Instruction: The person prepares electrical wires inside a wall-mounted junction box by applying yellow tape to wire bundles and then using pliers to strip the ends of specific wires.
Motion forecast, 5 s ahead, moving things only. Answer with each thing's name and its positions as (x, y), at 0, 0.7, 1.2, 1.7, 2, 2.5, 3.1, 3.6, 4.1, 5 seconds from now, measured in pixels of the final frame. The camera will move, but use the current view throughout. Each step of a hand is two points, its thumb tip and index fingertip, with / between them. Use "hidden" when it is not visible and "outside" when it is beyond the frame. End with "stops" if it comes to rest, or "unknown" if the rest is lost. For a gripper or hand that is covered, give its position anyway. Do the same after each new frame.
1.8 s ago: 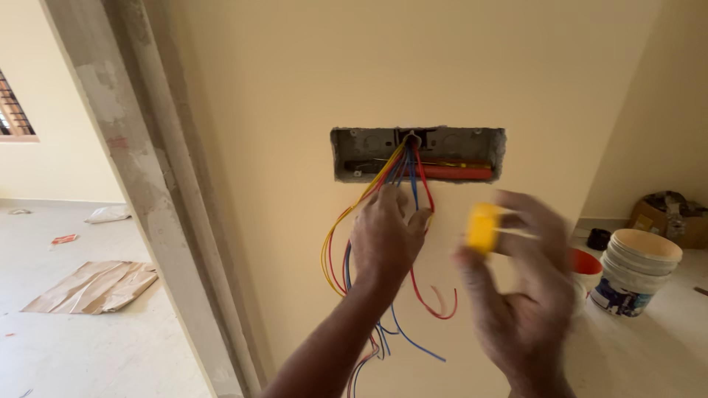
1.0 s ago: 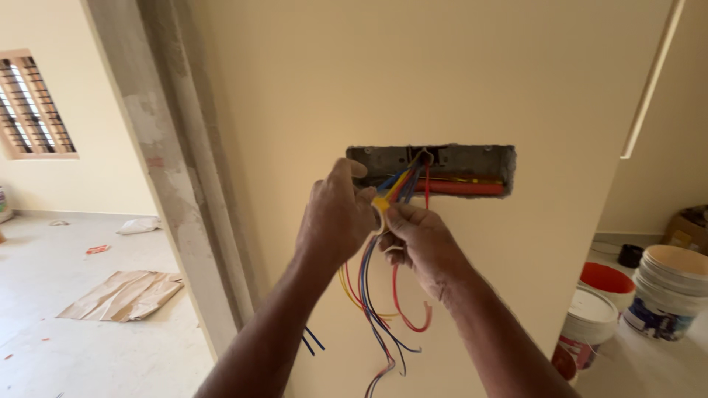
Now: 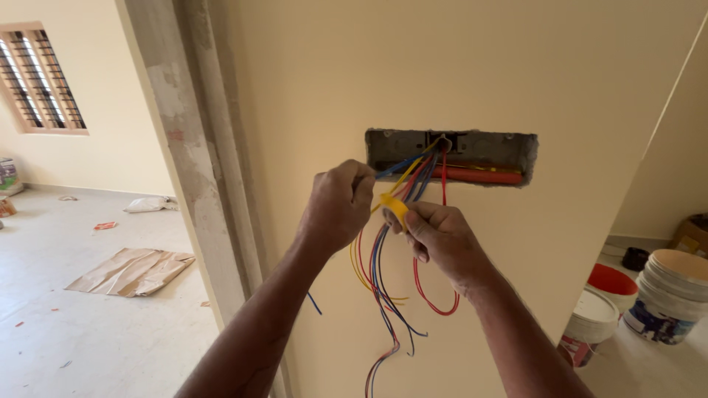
yellow tape roll: (394, 211) (389, 202) (379, 186) (394, 165) (387, 199) (388, 180) (412, 209) (432, 226) (451, 243) (472, 251)
bundle of coloured wires: (376, 227) (375, 222) (376, 226) (380, 215) (375, 223) (378, 222) (380, 218) (390, 211) (387, 219) (418, 233)
left hand: (372, 174)/(372, 172) (372, 190)/(367, 192) (382, 181)/(375, 206) (388, 188)/(372, 190) (379, 184)/(370, 202) (380, 169)/(381, 196) (393, 207)/(392, 201) (386, 201)/(377, 206) (370, 204)/(362, 212) (469, 339)/(462, 308)
right hand: (409, 213)/(390, 222) (402, 201)/(384, 203) (371, 215)/(377, 217) (428, 151)/(411, 171) (381, 216)/(388, 215) (397, 183)/(381, 184) (392, 199)/(419, 229) (433, 242)/(432, 252) (424, 235)/(426, 244) (444, 236)/(443, 253)

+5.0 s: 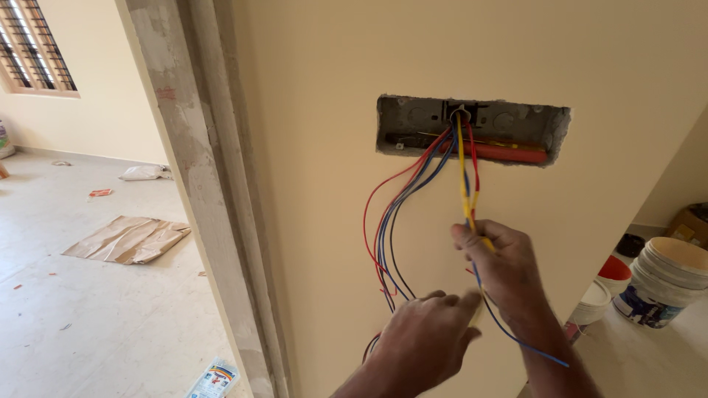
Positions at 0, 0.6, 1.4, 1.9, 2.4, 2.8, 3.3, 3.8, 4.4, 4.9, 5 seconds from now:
yellow tape roll: (487, 244) (492, 254) (491, 253) (493, 253) (530, 220) (423, 151) (390, 140) (386, 133) (386, 133) (393, 135) (398, 134)
red-handled pliers: (487, 151) (487, 151) (487, 151) (487, 151) (487, 151) (487, 151) (487, 151) (487, 151) (487, 151) (471, 153) (473, 155)
bundle of coloured wires: (429, 221) (427, 228) (431, 230) (423, 220) (409, 222) (411, 233) (407, 220) (413, 214) (416, 218) stops
left hand: (477, 338)/(472, 304) (364, 243)/(371, 261) (389, 272)/(404, 279) (343, 242)/(359, 281) (373, 225)/(350, 210) (398, 217)/(366, 186) (395, 229)/(383, 210) (399, 223)/(382, 206) (398, 198)/(388, 196) (400, 142)/(393, 141) (399, 136)/(397, 135)
right hand: (457, 226)/(454, 245) (464, 231)/(466, 242) (464, 228)/(466, 243) (465, 230)/(469, 246) (478, 209)/(517, 183) (397, 158)/(430, 123) (383, 149)/(395, 136) (436, 137)/(449, 126) (475, 158)/(480, 145) (468, 161)/(478, 145) (467, 162)/(480, 147)

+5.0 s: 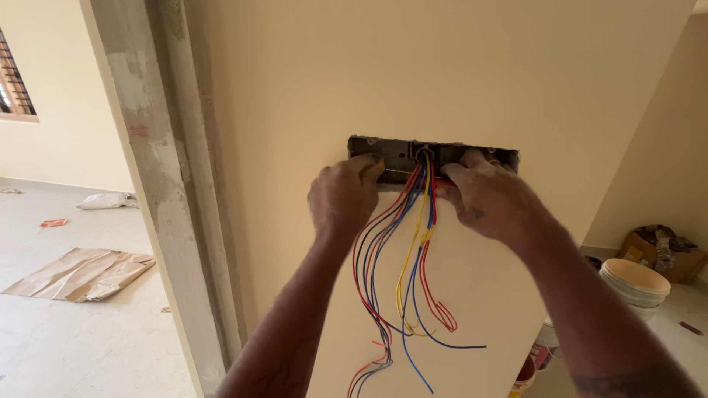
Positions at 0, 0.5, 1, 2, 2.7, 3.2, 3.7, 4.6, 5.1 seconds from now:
red-handled pliers: (444, 185) (435, 182) (488, 203) (361, 240) (335, 269) (338, 275) (359, 272) (447, 232) (436, 215)
yellow screwdriver: hidden hidden (488, 181) (485, 167) (440, 179) stops
left hand: (376, 166)/(373, 166) (377, 161)/(370, 160) (382, 166)/(373, 163) (333, 193)/(360, 226) (313, 221)/(338, 259) (320, 224)/(342, 265) (355, 223)/(364, 276) (392, 210)/(388, 211) (384, 217)/(379, 217)
right hand: (437, 189)/(447, 175) (427, 192)/(444, 172) (496, 213)/(520, 227) (491, 186)/(486, 188) (459, 183)/(466, 178) (466, 178)/(451, 172) (453, 184)/(452, 178) (412, 238)/(407, 228) (404, 224)/(409, 228)

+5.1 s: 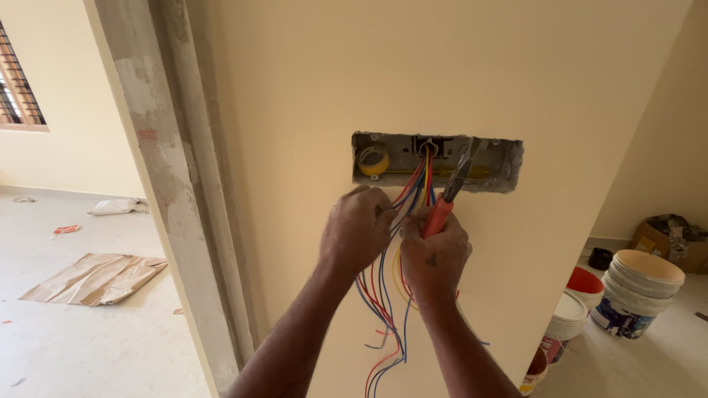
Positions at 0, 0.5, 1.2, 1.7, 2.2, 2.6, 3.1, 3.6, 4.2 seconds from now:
red-handled pliers: (442, 210) (478, 219) (447, 292) (515, 337) (560, 345) outside outside outside outside
bundle of coloured wires: (396, 243) (404, 238) (404, 251) (412, 255) (411, 245) stops
long blue wire: hidden (440, 253) (415, 284) (461, 295) (488, 293) (477, 304) (470, 305) (469, 312) (457, 311)
left hand: (390, 213)/(385, 214) (387, 193)/(382, 195) (413, 223)/(413, 247) (454, 242)/(433, 244) (477, 279)/(483, 278) (490, 324)/(483, 317) (493, 331)/(491, 331) (511, 350)/(515, 350) (504, 353)/(503, 354)
right hand: (410, 220)/(415, 224) (445, 210)/(432, 202) (415, 304)/(411, 302) (474, 332)/(475, 338) (520, 336)/(524, 334) (601, 368)/(593, 369) outside outside outside/(473, 397)

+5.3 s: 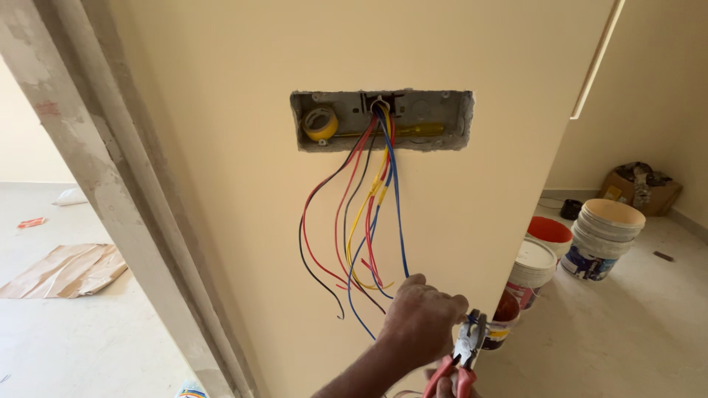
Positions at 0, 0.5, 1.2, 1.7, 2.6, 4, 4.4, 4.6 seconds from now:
red-handled pliers: (459, 365) (550, 365) (513, 327) (498, 385) (564, 365) hidden (435, 255) (448, 250)
long blue wire: (407, 276) (436, 260) (423, 233) (504, 193) (420, 264) (517, 207) (507, 216) (504, 215)
left hand: (446, 329)/(454, 324) (520, 341)/(521, 330) (379, 199)/(378, 192) (454, 163)/(447, 162) (391, 191)/(370, 165) (447, 142)/(443, 142) (444, 160)/(435, 156) (436, 169)/(432, 161)
right hand: (431, 359)/(435, 345) (494, 324)/(494, 304) (512, 306)/(513, 306) (457, 344)/(464, 339) (520, 372)/(523, 342) unknown

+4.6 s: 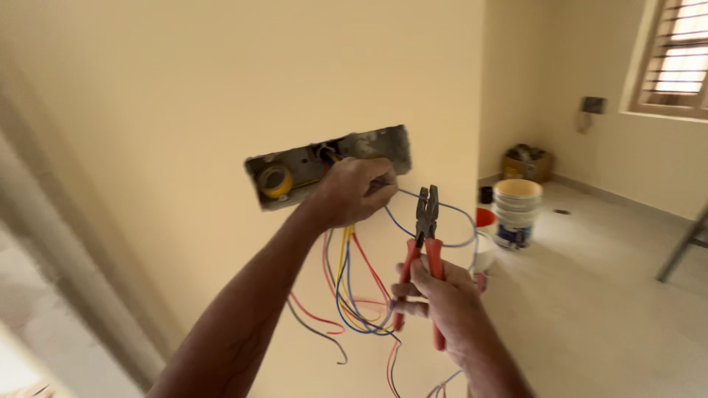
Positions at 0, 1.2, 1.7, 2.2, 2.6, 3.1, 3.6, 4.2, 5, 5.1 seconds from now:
red-handled pliers: (424, 254) (407, 243) (407, 239) (404, 234) (412, 236) (406, 233) (406, 232) (426, 242) (396, 207) (395, 207)
long blue wire: (459, 210) (445, 214) (442, 216) (435, 214) (432, 214) (429, 214) (425, 213) (389, 213) (414, 213) (415, 206)
left hand: (393, 189)/(386, 184) (392, 193)/(384, 186) (391, 193)/(382, 186) (392, 188)/(382, 184) (393, 189)/(392, 188) (393, 182)/(389, 188) (391, 182)/(395, 181) (371, 161)/(380, 142) (369, 164)/(369, 172) (370, 164)/(366, 175)
right hand: (416, 259)/(403, 268) (394, 250)/(388, 269) (392, 240)/(385, 259) (390, 236)/(386, 261) (398, 243)/(392, 257) (390, 241)/(386, 244) (390, 234)/(389, 249) (406, 249)/(402, 243) (389, 221)/(403, 237) (388, 220)/(403, 231)

